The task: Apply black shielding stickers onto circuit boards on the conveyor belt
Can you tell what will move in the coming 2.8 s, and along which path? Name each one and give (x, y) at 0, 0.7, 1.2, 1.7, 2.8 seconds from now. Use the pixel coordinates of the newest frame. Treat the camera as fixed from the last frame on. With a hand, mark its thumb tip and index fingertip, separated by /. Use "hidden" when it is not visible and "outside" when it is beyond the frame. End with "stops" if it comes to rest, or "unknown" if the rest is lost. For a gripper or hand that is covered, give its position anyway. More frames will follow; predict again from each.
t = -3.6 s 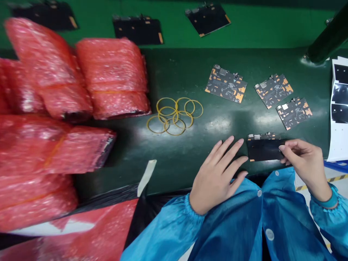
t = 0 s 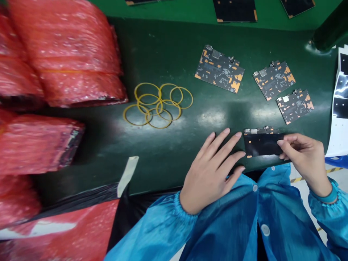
black shielding sticker: (263, 144) (264, 146) (260, 142) (206, 82) outside
black circuit board: (262, 141) (262, 141) (258, 140) (206, 82) outside
left hand: (242, 164)/(243, 156) (248, 172)/(256, 150) (240, 168)/(254, 150) (200, 91)/(196, 45) (330, 108)/(340, 101)
right hand: (277, 140)/(278, 145) (288, 146)/(285, 138) (269, 159)/(271, 133) (287, 157)/(293, 140) outside/(342, 102)

